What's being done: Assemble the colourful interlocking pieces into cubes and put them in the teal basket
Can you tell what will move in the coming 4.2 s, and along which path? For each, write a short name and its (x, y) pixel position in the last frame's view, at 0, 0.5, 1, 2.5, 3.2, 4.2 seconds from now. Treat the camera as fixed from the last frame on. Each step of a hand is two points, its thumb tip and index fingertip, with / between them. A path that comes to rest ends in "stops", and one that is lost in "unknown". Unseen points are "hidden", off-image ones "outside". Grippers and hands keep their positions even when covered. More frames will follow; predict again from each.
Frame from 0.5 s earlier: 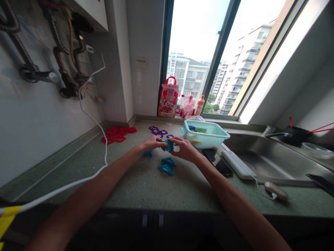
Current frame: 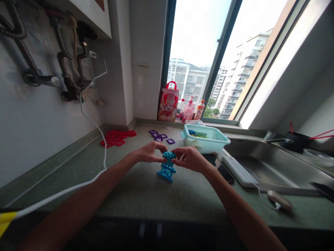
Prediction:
blue interlocking piece stack: (169, 155) (168, 163) (168, 162) (167, 163) (167, 162) (166, 160)
left hand: (166, 161)/(167, 157) (163, 171)/(166, 161) (165, 174)/(167, 162) (163, 176)/(167, 160) (162, 169)/(159, 165) (164, 169)/(161, 158)
right hand: (173, 161)/(171, 155) (173, 169)/(171, 165) (174, 165)/(168, 160) (170, 169)/(168, 158) (169, 169)/(165, 154) (166, 169)/(165, 157)

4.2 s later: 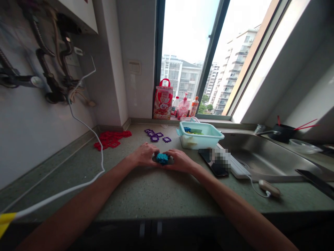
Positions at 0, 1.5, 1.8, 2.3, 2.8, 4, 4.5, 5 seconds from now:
blue interlocking piece stack: (163, 158) (162, 159) (163, 155) (195, 120) (203, 131) (207, 132) stops
flat blue interlocking piece stack: hidden (144, 155) (144, 155) (144, 155) (144, 155) (160, 142) hidden hidden
left hand: (161, 168)/(158, 157) (143, 141)/(143, 146) (137, 137)/(138, 143) (140, 137)/(139, 143) (141, 137)/(140, 144) (141, 136)/(140, 142) (141, 137)/(141, 141) (151, 141)/(150, 131)
right hand: (163, 168)/(162, 156) (164, 167)/(160, 147) (165, 163)/(161, 144) (195, 125)/(195, 119) (201, 128)/(204, 124) (161, 149)/(160, 134) (200, 122)/(207, 116) (159, 141)/(161, 133)

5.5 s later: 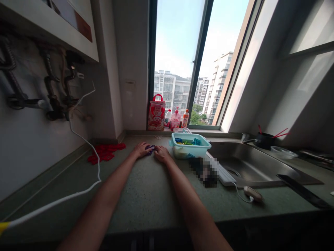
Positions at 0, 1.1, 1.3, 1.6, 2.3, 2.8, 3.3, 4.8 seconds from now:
purple interlocking pieces: (152, 149) (148, 169) (147, 170) (153, 163) (145, 173) (149, 176) (157, 165) (148, 176)
left hand: (151, 149)/(150, 146) (146, 163)/(150, 161) (143, 162)/(146, 159) (138, 181)/(143, 166) (138, 170)/(141, 161) (139, 172)/(142, 163) (140, 175)/(145, 163) (142, 173)/(144, 164)
right hand: (155, 151)/(154, 149) (155, 165)/(154, 160) (155, 169)/(153, 165) (156, 167)/(154, 162) (145, 178)/(144, 172) (153, 181)/(147, 176) (159, 170)/(156, 165) (151, 182)/(147, 175)

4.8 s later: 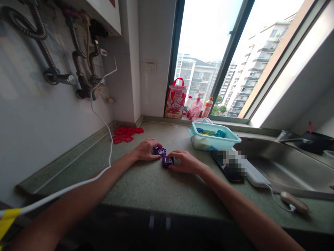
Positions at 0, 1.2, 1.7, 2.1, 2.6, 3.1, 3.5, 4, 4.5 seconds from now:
left hand: (161, 157)/(162, 149) (160, 150)/(158, 142) (159, 152)/(158, 142) (159, 153)/(159, 143) (163, 164)/(169, 146) (159, 165)/(161, 156) (160, 165)/(159, 158) (161, 164)/(169, 149) (163, 165)/(169, 147)
right hand: (170, 167)/(166, 160) (171, 169)/(167, 161) (172, 169)/(167, 161) (173, 167)/(168, 160) (171, 161)/(168, 154) (173, 162)/(177, 162) (168, 166)/(171, 153) (170, 167)/(168, 146) (173, 166)/(166, 146)

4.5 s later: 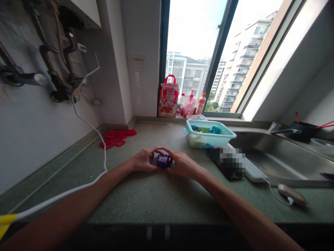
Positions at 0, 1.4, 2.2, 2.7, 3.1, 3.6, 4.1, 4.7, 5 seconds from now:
left hand: (159, 170)/(163, 149) (158, 169)/(154, 167) (160, 168)/(157, 161) (160, 168)/(158, 159) (161, 169)/(160, 159) (160, 170)/(159, 160) (160, 170)/(159, 159) (161, 169)/(159, 159) (157, 170)/(150, 166)
right hand: (168, 170)/(161, 148) (170, 169)/(174, 168) (168, 168)/(173, 167) (169, 167)/(170, 157) (166, 167)/(162, 154) (166, 166)/(163, 152) (165, 166)/(162, 150) (166, 165)/(162, 151) (169, 161)/(168, 151)

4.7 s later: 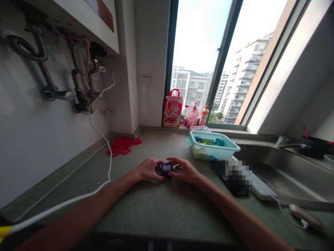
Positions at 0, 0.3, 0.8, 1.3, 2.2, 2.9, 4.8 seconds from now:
purple interlocking pieces: (166, 169) (167, 171) (168, 169) (168, 171) (168, 171) (172, 155) (212, 141)
left hand: (165, 180)/(163, 170) (161, 181)/(154, 176) (163, 179)/(159, 177) (161, 180)/(159, 167) (164, 180)/(164, 168) (150, 152)/(154, 155) (130, 146)/(125, 141)
right hand: (170, 176)/(166, 161) (173, 172)/(172, 162) (173, 181)/(179, 179) (174, 177)/(174, 165) (170, 184)/(166, 159) (174, 163)/(169, 153) unknown

